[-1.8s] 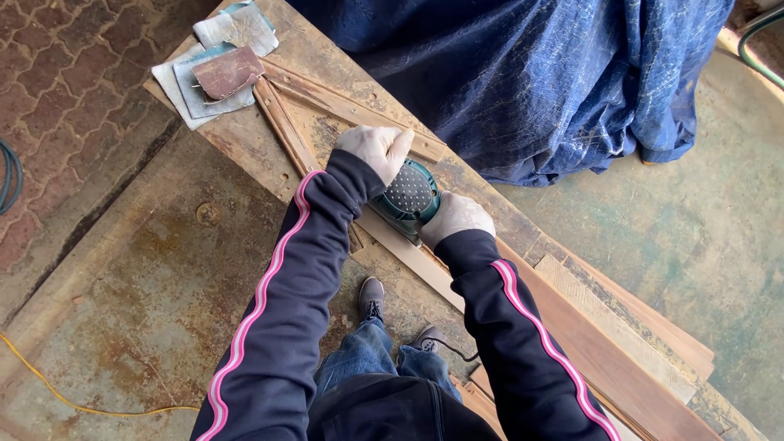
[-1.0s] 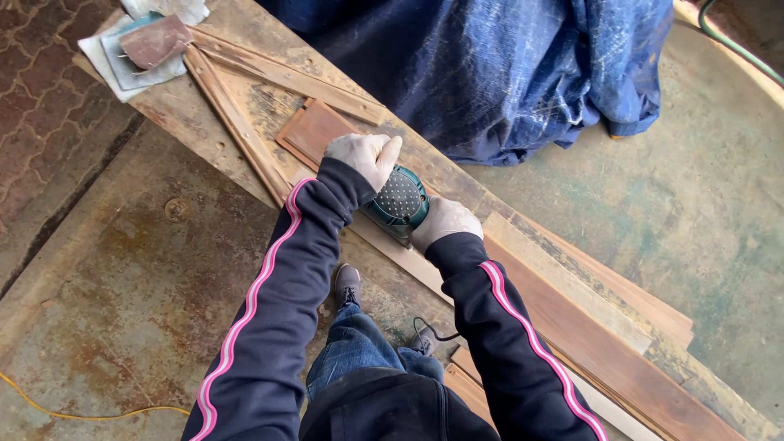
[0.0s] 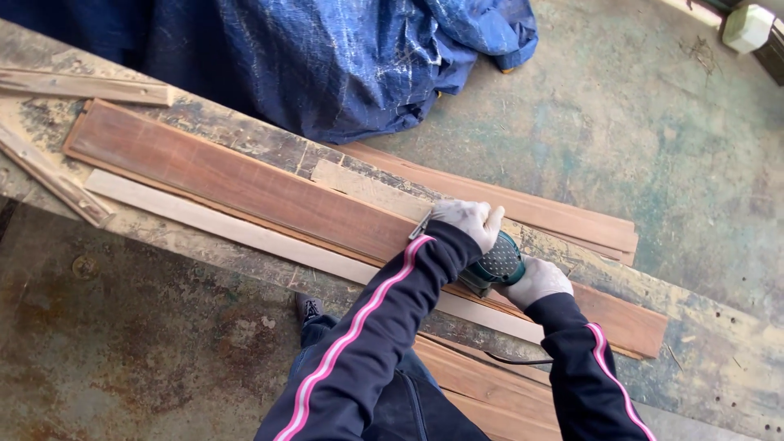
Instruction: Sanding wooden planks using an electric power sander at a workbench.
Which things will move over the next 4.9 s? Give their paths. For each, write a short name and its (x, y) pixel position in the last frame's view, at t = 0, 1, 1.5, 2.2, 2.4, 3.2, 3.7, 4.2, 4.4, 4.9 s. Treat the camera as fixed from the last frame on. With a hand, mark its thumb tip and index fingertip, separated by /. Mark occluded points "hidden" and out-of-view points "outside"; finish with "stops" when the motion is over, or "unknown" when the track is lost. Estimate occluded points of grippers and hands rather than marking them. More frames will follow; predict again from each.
teal electric power sander: (492, 261) (437, 264) (559, 296) (506, 258) (472, 240) (402, 218) (511, 261) (529, 303) (497, 289) (426, 256)
left hand: (499, 209)/(484, 220) (444, 216)/(432, 227) (569, 251)/(549, 261) (503, 211)/(487, 223) (464, 194)/(451, 205) (393, 164)/(389, 179) (516, 208)/(497, 222) (542, 255)/(520, 257) (508, 237)/(484, 254) (423, 199)/(412, 219)
right hand: (490, 281)/(513, 277) (443, 288)/(459, 269) (557, 318)/(570, 305) (513, 279)/(519, 261) (481, 262)/(495, 250) (412, 238)/(423, 229) (508, 282)/(528, 277) (533, 324)/(540, 302) (504, 308)/(511, 289) (442, 276)/(452, 261)

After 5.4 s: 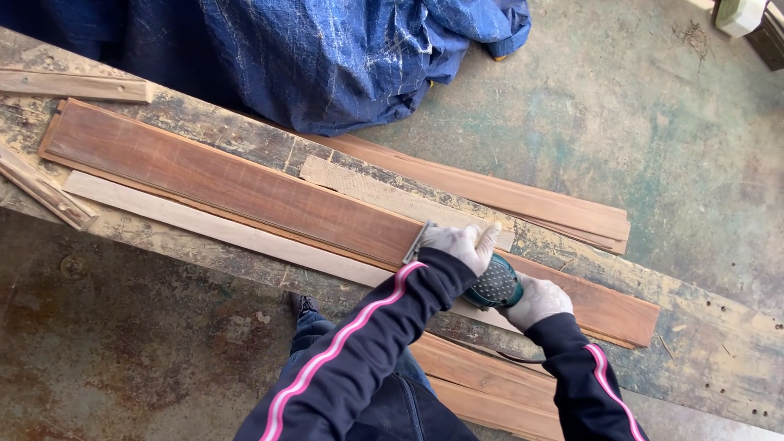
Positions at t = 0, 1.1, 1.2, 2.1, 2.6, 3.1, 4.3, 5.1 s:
teal electric power sander: (491, 282) (492, 275) (481, 270) (383, 237) (362, 238) (441, 271) (502, 295) (412, 253)
left hand: (497, 228)/(476, 236) (489, 223)/(469, 238) (476, 216)/(458, 231) (362, 179)/(362, 196) (340, 176)/(342, 195) (436, 218)/(422, 234) (509, 243)/(489, 254) (407, 195)/(397, 212)
right hand: (493, 300)/(509, 287) (496, 298)/(510, 282) (486, 293)/(502, 276) (398, 259)/(414, 242) (376, 259)/(392, 241) (447, 294)/(466, 280) (502, 317)/(514, 297) (416, 274)/(431, 259)

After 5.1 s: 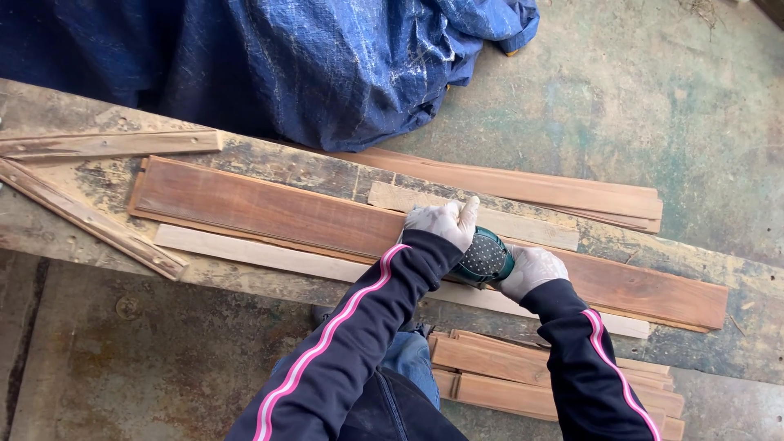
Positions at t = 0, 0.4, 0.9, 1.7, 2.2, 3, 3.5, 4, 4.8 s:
teal electric power sander: (479, 257) (412, 247) (366, 242) (451, 265) (395, 259) (378, 259) (424, 271) (356, 253) (197, 201)
left hand: (474, 201)/(460, 219) (398, 189)/(390, 206) (354, 184)/(353, 200) (444, 207)/(432, 222) (382, 199)/(372, 223) (361, 197)/(354, 219) (412, 213)/(402, 235) (337, 190)/(333, 214) (162, 133)/(178, 165)
right hand: (485, 278)/(495, 261) (427, 265)/(435, 251) (407, 267)/(406, 257) (457, 287)/(468, 273) (409, 281)/(418, 256) (393, 283)/(401, 261) (433, 288)/(453, 278) (370, 268)/(383, 252) (215, 220)/(237, 210)

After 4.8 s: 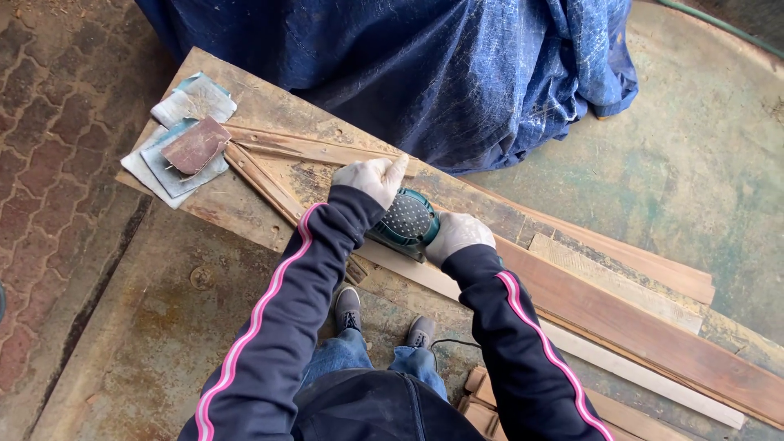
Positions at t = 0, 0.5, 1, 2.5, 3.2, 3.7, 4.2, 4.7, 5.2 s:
teal electric power sander: (405, 219) (394, 219) (495, 275) (517, 265) (436, 224) (382, 196) (388, 198) (470, 234) (547, 281)
left hand: (405, 157)/(391, 183) (393, 156)/(382, 180) (502, 216)/(479, 237) (522, 211)/(499, 227) (433, 163)/(419, 187) (372, 132)/(364, 159) (381, 135)/(371, 163) (474, 174)/(455, 196) (559, 225)/(530, 240)
right hand: (420, 240)/(431, 232) (412, 244)/(417, 233) (500, 294)/(516, 285) (520, 287)/(537, 274) (448, 251)/(465, 236) (398, 225)/(417, 210) (404, 227)/(419, 213) (479, 261)/(496, 250) (544, 300)/(564, 295)

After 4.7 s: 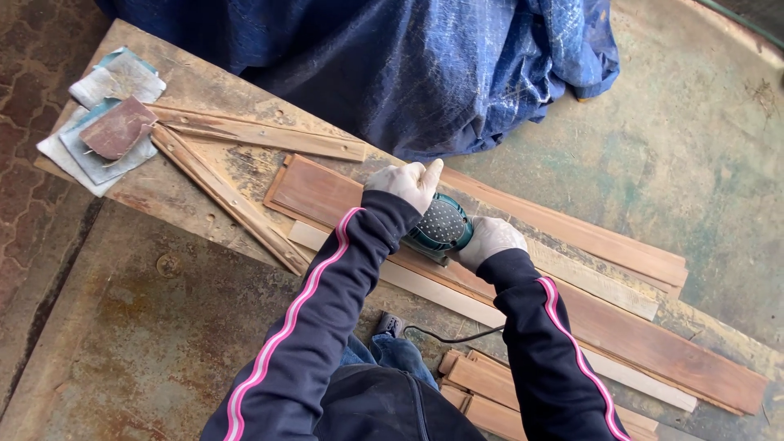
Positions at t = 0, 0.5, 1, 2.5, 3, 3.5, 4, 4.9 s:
teal electric power sander: (439, 225) (518, 272) (515, 282) (336, 221) (389, 247) (322, 243) (431, 254) (574, 303)
left hand: (439, 162)/(423, 185) (529, 215)/(501, 230) (524, 230)/(497, 240) (325, 156)/(319, 178) (386, 189)/(375, 206) unknown
right hand: (447, 253)/(466, 240) (515, 290)/(536, 284) (510, 301)/(532, 297) (346, 246)/(366, 233) (403, 269)/(414, 259) (375, 275)/(379, 265) (463, 289)/(461, 276) (577, 319)/(578, 308)

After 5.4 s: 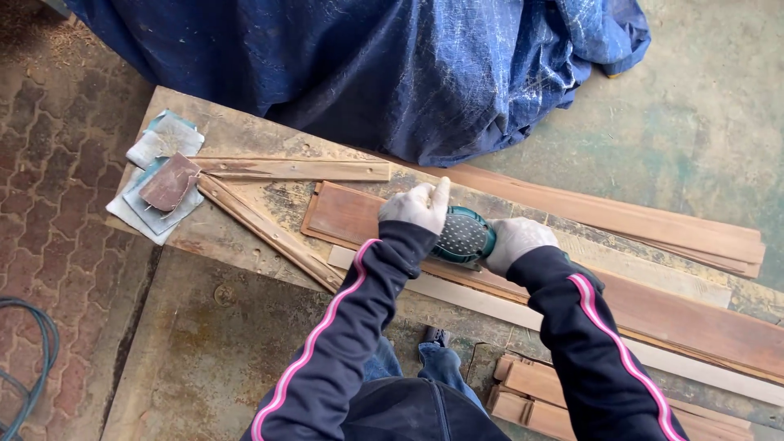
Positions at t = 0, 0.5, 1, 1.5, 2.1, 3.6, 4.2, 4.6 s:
teal electric power sander: (459, 236) (331, 221) (436, 245) (586, 282) (542, 293) (390, 253) (501, 283) (418, 243)
left hand: (445, 180)/(436, 200) (313, 165)/(320, 180) (424, 188)/(417, 202) (586, 227)/(559, 240) (537, 239)/(515, 254) (365, 194)/(365, 217) (486, 227)/(472, 240) (394, 186)/(393, 207)
right hand: (478, 255)/(491, 246) (370, 240)/(378, 230) (467, 267)/(470, 256) (584, 301)/(610, 292) (546, 314)/(566, 302) (404, 272)/(425, 262) (508, 302)/(529, 289) (427, 266)/(454, 255)

